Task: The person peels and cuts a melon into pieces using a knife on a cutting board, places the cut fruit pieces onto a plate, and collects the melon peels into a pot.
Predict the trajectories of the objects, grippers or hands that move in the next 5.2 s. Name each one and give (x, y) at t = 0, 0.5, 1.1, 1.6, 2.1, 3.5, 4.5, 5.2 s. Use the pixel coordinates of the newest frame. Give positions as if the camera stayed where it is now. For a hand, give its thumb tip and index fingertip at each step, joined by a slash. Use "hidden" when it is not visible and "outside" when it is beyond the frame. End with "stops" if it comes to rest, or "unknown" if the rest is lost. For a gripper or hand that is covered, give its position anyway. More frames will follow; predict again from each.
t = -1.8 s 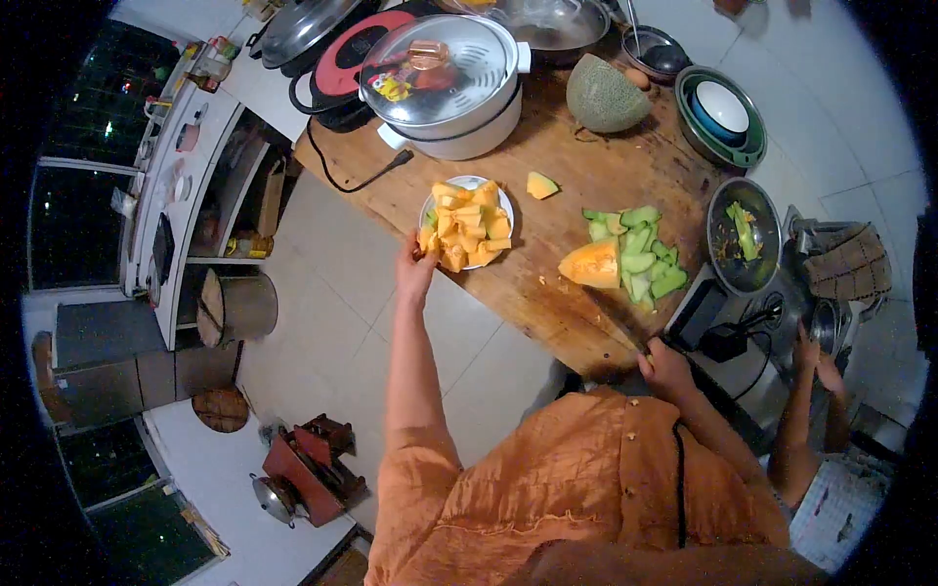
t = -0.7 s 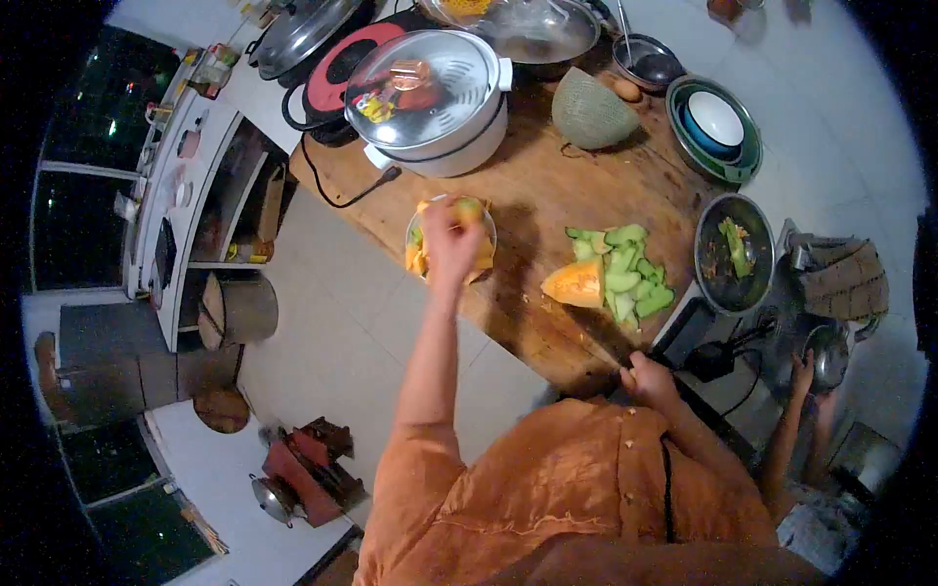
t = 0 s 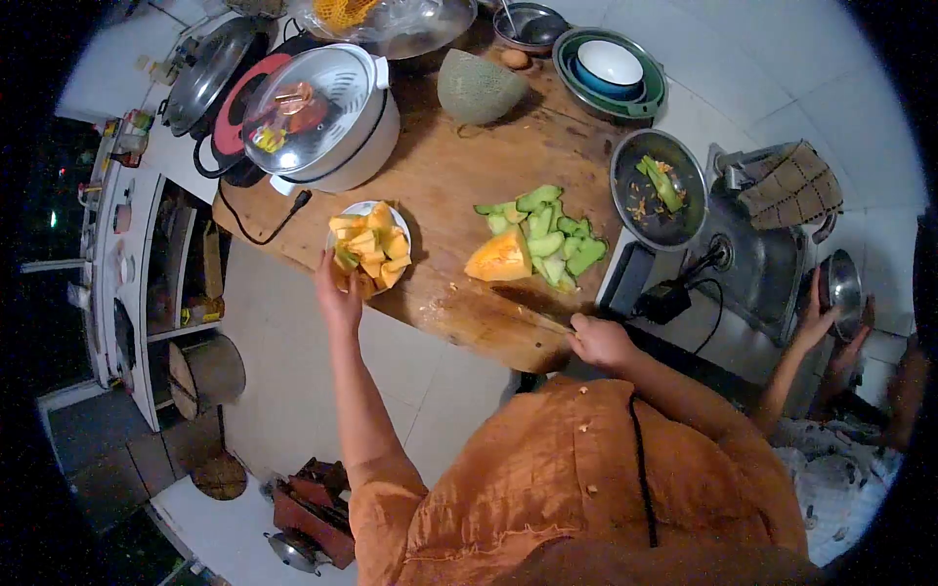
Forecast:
cleaver with yellow handle: (539, 314) (556, 299) (552, 302) (559, 301) (527, 313) (529, 324) (527, 341) (517, 333)
peeled melon slice: hidden hidden (490, 279) (494, 300) (496, 311) (500, 299) (497, 284) (309, 249)
left hand: (350, 274)/(331, 250) (474, 266)/(463, 255) (467, 286)/(457, 273) (479, 320)/(469, 311) (490, 335)/(479, 327) (355, 263)/(343, 258) (496, 313)/(498, 293) (313, 254)/(303, 245)
right hand: (570, 338)/(580, 330) (590, 328)/(600, 320) (589, 330)/(600, 322) (599, 337)/(611, 328) (562, 337)/(571, 328) (561, 351)/(574, 343) stops

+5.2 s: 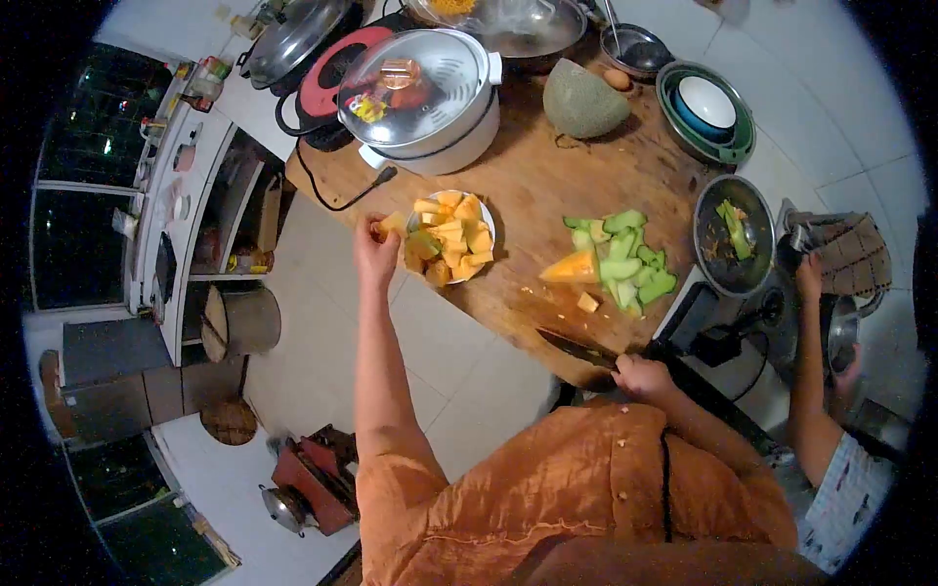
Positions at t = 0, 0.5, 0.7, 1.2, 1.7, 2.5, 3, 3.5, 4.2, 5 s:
cleaver with yellow handle: (579, 349) (580, 346) (580, 346) (579, 344) (578, 349) (576, 347) (579, 345) (622, 321) (569, 306) (556, 314)
peeled melon wedge: (572, 268) (572, 268) (572, 268) (572, 268) (572, 268) (572, 268) (572, 268) (582, 271) (547, 310) (545, 312)
small melon cube: (588, 302) (588, 302) (588, 302) (588, 302) (588, 302) (457, 242) hidden hidden hidden hidden
left hand: (395, 232)/(387, 221) (401, 228)/(397, 212) (401, 226)/(394, 213) (396, 222)/(398, 214) (565, 291)/(568, 255) (473, 247)/(459, 235) (487, 216)/(477, 194) (563, 288)/(553, 270) (532, 331)/(523, 323) (534, 336)/(525, 333)
right hand: (612, 376)/(625, 368) (615, 376)/(626, 368) (614, 375)/(626, 367) (614, 376)/(626, 369) (618, 374)/(625, 369) (615, 375)/(623, 368) (615, 374)/(626, 368) (645, 362)/(656, 353) (602, 341)/(610, 330) (590, 352)/(601, 343)

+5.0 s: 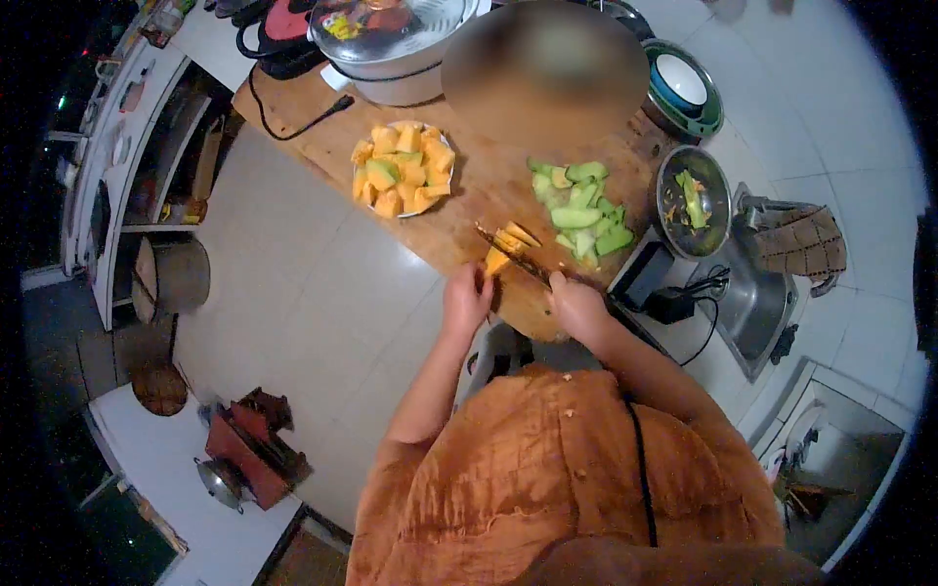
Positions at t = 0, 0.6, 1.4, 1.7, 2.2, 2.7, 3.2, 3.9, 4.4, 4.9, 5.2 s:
cleaver with yellow handle: (513, 256) (514, 266) (593, 279) (664, 276) (726, 266) (723, 280) (672, 267) (567, 271) (563, 285) (568, 275) (568, 274)
peeled melon wedge: (500, 255) (501, 256) (500, 252) (502, 251) (470, 242) (475, 255) (506, 249) (546, 232) (546, 232) (517, 245) (518, 250)
triangular melon tip: hidden hidden hidden hidden hidden hidden (496, 264) (628, 432) hidden hidden hidden
left hand: (488, 278)/(479, 274) (490, 278)/(479, 271) (491, 282)/(478, 270) (499, 280)/(484, 264) (476, 267)/(454, 258) (494, 259)/(482, 244) (495, 275)/(484, 269) (591, 451)/(609, 397) (599, 534)/(632, 501) (505, 264)/(508, 227) (507, 271)/(510, 236)
right hand: (548, 298)/(559, 289) (553, 304)/(561, 296) (612, 322)/(620, 317) (675, 328)/(678, 319) (724, 311)/(721, 301) (725, 306)/(720, 300) (697, 310)/(701, 303) (606, 318)/(618, 310) (599, 324)/(610, 317) stops

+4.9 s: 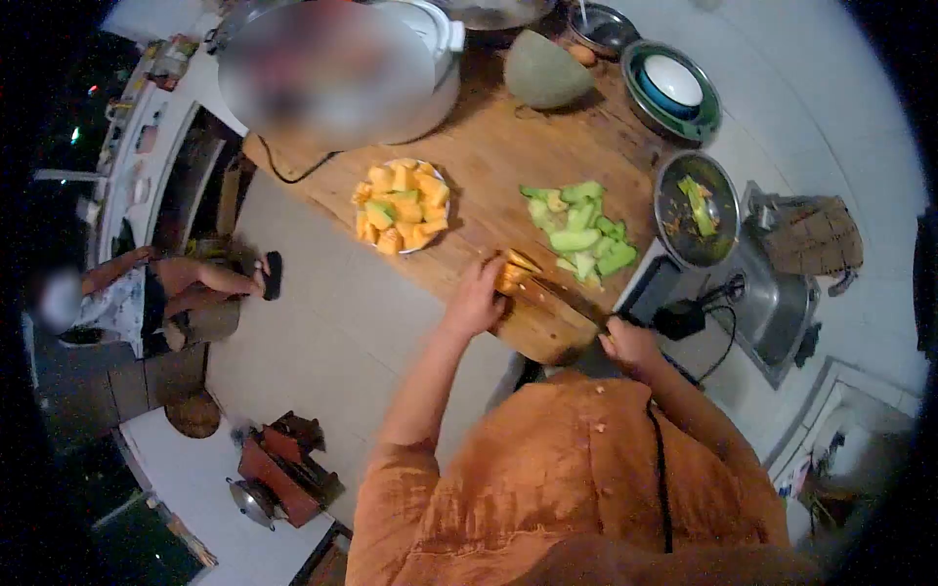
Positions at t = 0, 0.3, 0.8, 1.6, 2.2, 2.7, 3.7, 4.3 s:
peeled melon wedge: (511, 274) (513, 279) (428, 240) (423, 196) hidden hidden hidden hidden
left hand: (503, 293)/(501, 257) (505, 300)/(504, 265) (439, 254)/(414, 229) (429, 218)/(409, 178) (477, 247)/(453, 236) (470, 241)/(452, 236) (487, 230)/(489, 214) (392, 208)/(370, 190)

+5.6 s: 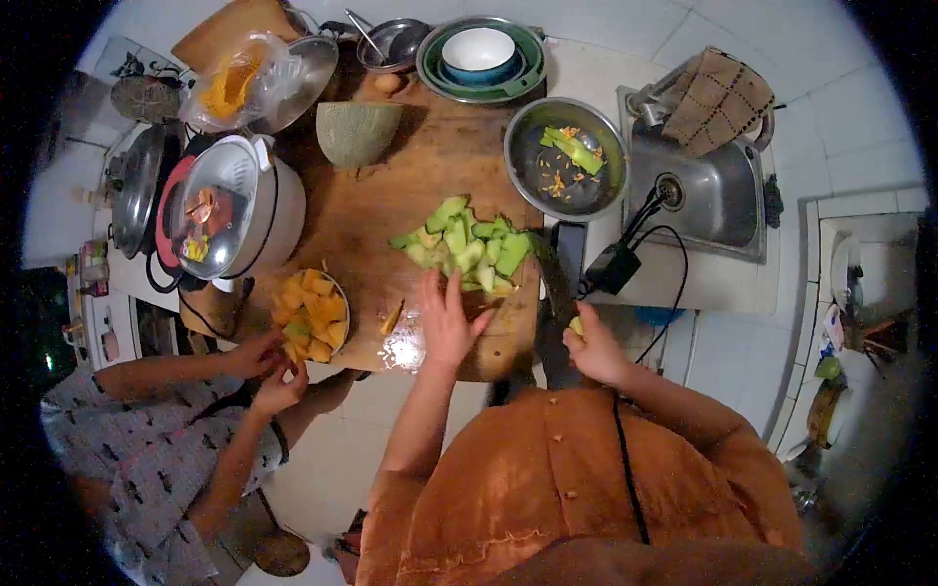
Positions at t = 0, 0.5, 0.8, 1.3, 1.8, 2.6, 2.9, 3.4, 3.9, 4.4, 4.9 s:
cleaver with yellow handle: (554, 278) (522, 253) (500, 269) (486, 292) (542, 248) (505, 209) (469, 209) (493, 252) (472, 266) (614, 158) (601, 158)
pile of green melon peels: (467, 246) (449, 250) (454, 246) (440, 240) (490, 216) (555, 159) stops
small bunch of green melon peels: hidden hidden hidden hidden (428, 205) (428, 205) (425, 212) (424, 286) (433, 264) hidden hidden
left hand: (485, 311)/(458, 272) (473, 304)/(434, 270) (485, 290)/(437, 259) (471, 268)/(442, 252) (530, 234)/(509, 208) (410, 222)/(376, 217) (414, 230)/(383, 219) (438, 296)/(407, 284) (457, 265)/(432, 248) (512, 191)/(490, 164) (459, 267)/(433, 258)
right hand: (566, 335)/(575, 306) (537, 324)/(540, 294) (523, 326)/(531, 298) (488, 319)/(498, 317) (531, 300)/(536, 293) (531, 264)/(537, 246) (500, 244)/(493, 217) (514, 294)/(520, 275) (491, 318)/(495, 304) (627, 211)/(629, 206) (614, 210)/(616, 214)

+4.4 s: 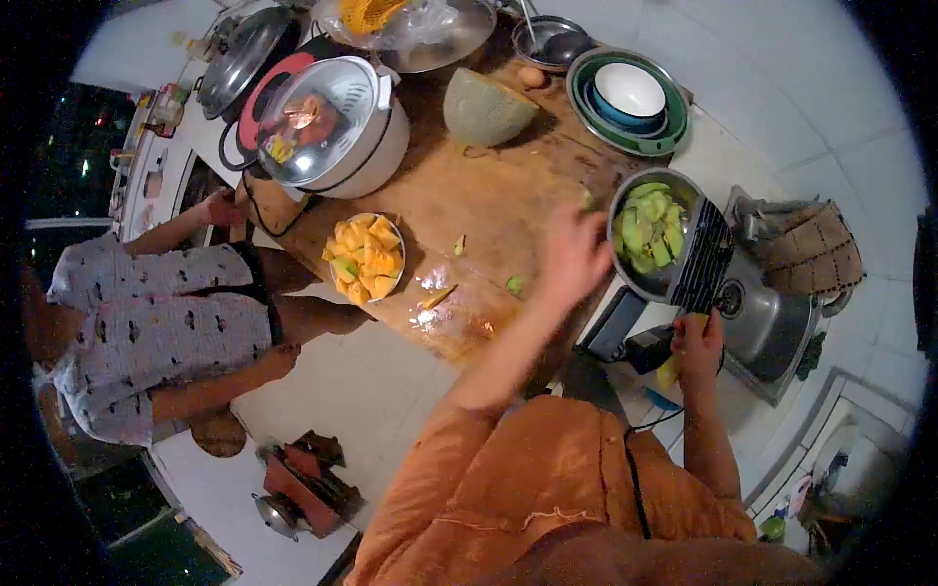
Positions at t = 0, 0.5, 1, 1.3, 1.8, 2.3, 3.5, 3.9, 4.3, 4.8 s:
cleaver with yellow handle: (703, 261) (693, 257) (721, 261) (746, 271) (744, 272) (734, 266) (526, 234) stops
thin melon sliver: (437, 297) (437, 297) (437, 297) (437, 297) (437, 297) (437, 297) (433, 300) (430, 299) (433, 295) (418, 293)
left hand: (605, 248)/(598, 214) (523, 285)/(503, 265) (569, 275)/(563, 265) (599, 203)/(598, 177) (564, 240)/(558, 233) (641, 289)/(640, 261) (432, 306)/(421, 296) (434, 306)/(423, 298) (439, 305)/(424, 292) (426, 297)/(409, 288)
right hand: (690, 315)/(694, 309) (681, 310)/(680, 313) (706, 314)/(701, 318) (728, 322)/(729, 324) (725, 322)/(726, 323) (719, 321)/(719, 318) (669, 180)/(670, 161) (694, 117)/(706, 114) (701, 119)/(702, 122) (711, 247)/(714, 216)

